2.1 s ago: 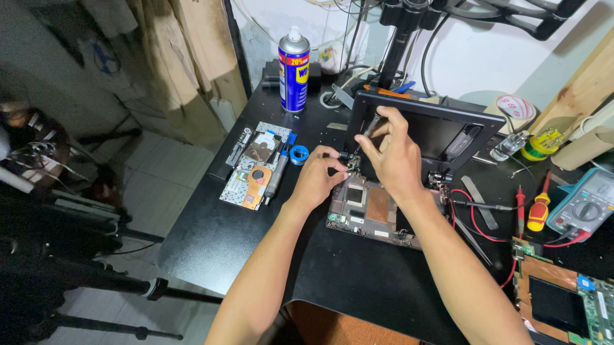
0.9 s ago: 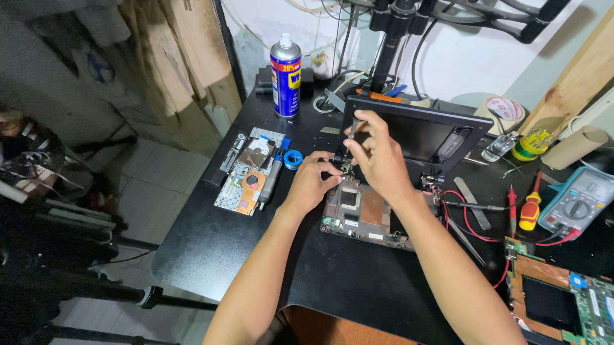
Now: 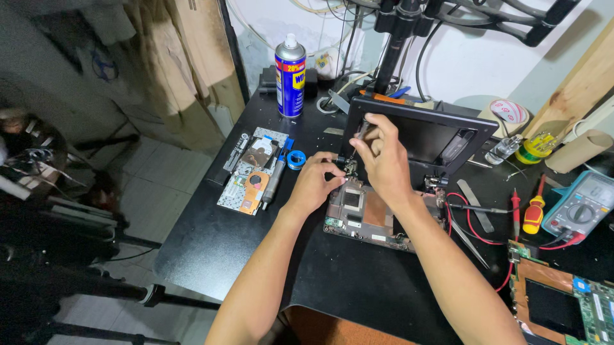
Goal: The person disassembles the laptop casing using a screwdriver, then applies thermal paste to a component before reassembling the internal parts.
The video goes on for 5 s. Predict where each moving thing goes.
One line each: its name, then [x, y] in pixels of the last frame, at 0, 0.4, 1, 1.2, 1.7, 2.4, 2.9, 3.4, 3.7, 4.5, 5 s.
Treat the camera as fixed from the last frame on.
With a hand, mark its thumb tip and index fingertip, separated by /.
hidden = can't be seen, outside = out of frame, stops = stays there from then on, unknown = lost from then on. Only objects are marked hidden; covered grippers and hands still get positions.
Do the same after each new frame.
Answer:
silver precision screwdriver: [361, 136] [361, 131] [361, 132] [364, 135] [358, 132] [361, 132] [361, 129] [361, 131] [361, 131] [369, 134] [376, 129]
left hand: [342, 181]/[342, 175] [343, 181]/[342, 175] [342, 181]/[342, 175] [343, 180]/[342, 175] [343, 181]/[342, 175] [343, 182]/[342, 175] [342, 181]/[342, 174] [343, 181]/[343, 174] [342, 181]/[342, 171] [332, 165]/[331, 159] [343, 178]/[341, 162]
right hand: [354, 142]/[372, 114] [357, 142]/[373, 112] [358, 142]/[373, 112] [355, 142]/[380, 113] [355, 143]/[369, 112] [355, 138]/[374, 109] [357, 138]/[372, 108] [355, 139]/[373, 109] [358, 140]/[373, 111] [368, 136]/[385, 116] [373, 130]/[391, 115]

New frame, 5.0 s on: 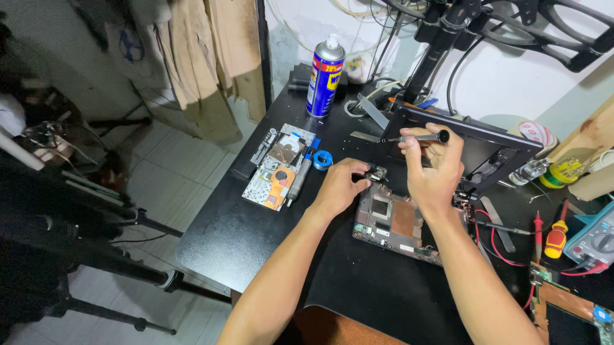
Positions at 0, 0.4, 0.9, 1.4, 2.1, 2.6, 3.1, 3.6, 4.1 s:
silver precision screwdriver: [414, 138] [390, 152] [377, 163] [391, 154] [391, 155] [406, 143] [421, 137] [427, 135] [431, 134]
left hand: [368, 183]/[368, 167] [373, 187]/[373, 169] [348, 158]/[352, 157] [342, 151]/[347, 148] [366, 173]/[361, 159] [353, 151]/[355, 145] stops
right hand: [411, 139]/[431, 126] [382, 152]/[385, 143] [373, 170]/[373, 156] [380, 154]/[383, 143] [381, 155]/[383, 144] [408, 143]/[411, 136] [431, 132]/[433, 128] [442, 130]/[446, 124] [443, 130]/[446, 125]

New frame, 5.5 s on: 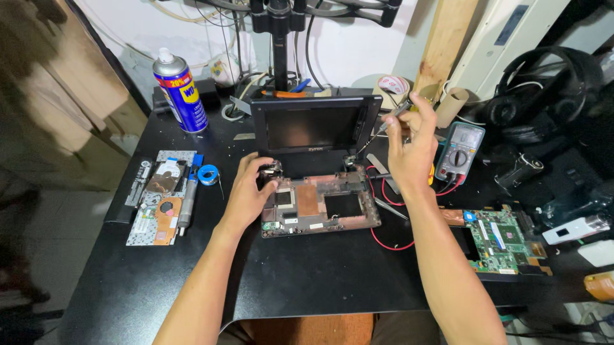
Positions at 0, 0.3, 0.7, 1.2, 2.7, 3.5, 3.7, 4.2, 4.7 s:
silver precision screwdriver: [385, 126] [385, 129] [378, 132] [377, 133] [365, 129] stops
right hand: [391, 119]/[416, 95] [392, 120]/[415, 98] [382, 126]/[402, 103] [379, 128]/[400, 105] [361, 138]/[375, 104] [361, 137]/[384, 107] stops

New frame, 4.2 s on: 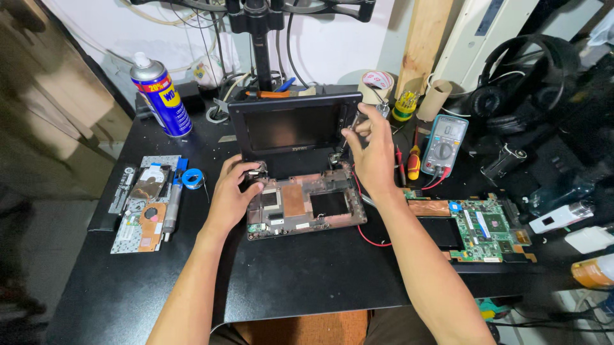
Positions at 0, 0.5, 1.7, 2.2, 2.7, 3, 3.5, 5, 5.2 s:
left hand: [262, 186]/[257, 166] [262, 186]/[258, 167] [252, 179]/[255, 172] [258, 184]/[256, 169] [254, 176]/[253, 168] [255, 174]/[252, 168] [253, 178]/[252, 167] stops

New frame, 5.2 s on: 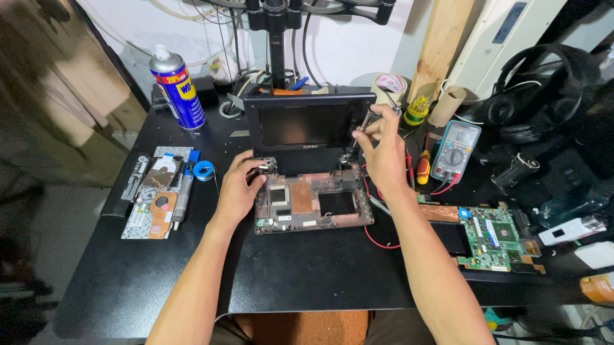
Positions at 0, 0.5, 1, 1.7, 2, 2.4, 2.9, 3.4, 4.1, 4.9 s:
silver precision screwdriver: [363, 128] [360, 130] [357, 128] [372, 123] [361, 147] [355, 197] [355, 197] [355, 197] [355, 197] [367, 186]
left hand: [264, 177]/[263, 162] [264, 177]/[263, 162] [263, 178]/[263, 162] [257, 176]/[259, 159] [250, 177]/[255, 160] [244, 176]/[247, 159] [251, 175]/[243, 162] [248, 173]/[242, 157] [327, 182]/[332, 176] [308, 172]/[311, 165]
right hand: [356, 135]/[377, 109] [357, 135]/[373, 108] [355, 134]/[372, 109] [387, 126]/[407, 105] [371, 148]/[375, 136] [354, 162]/[355, 155] [346, 171]/[355, 162] [356, 173]/[357, 159] [393, 164]/[404, 151] [364, 167]/[369, 155]

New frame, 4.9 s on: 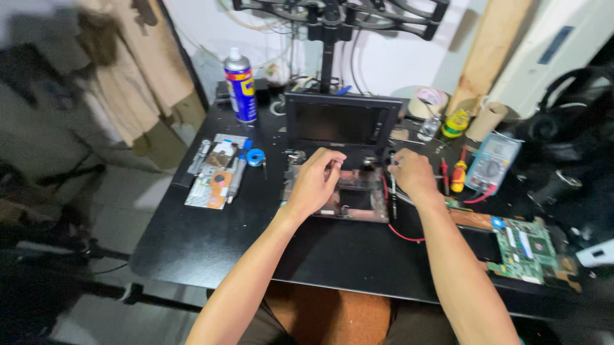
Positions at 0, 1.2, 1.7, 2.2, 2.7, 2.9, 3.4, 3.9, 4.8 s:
silver precision screwdriver: [393, 182] [224, 174] [230, 208] [229, 214] stops
copper heatsink with fan: [219, 189] [207, 181] [208, 179] [240, 168] [286, 172] [289, 176] [290, 179] [291, 181] [291, 186]
left hand: [339, 164]/[342, 158] [220, 186]/[204, 180] [219, 180]/[203, 172] [249, 158]/[248, 152] [283, 164]/[285, 159] [281, 167]/[284, 161] [270, 162]/[275, 158] [264, 152]/[265, 169] [285, 183]/[284, 180]
right hand: [391, 170]/[397, 159] [251, 152]/[256, 138] [244, 191]/[249, 175] [270, 158]/[266, 151] [303, 163]/[301, 152] [307, 167]/[305, 157] [308, 171]/[304, 161] [307, 172]/[304, 163] [303, 179]/[302, 167]

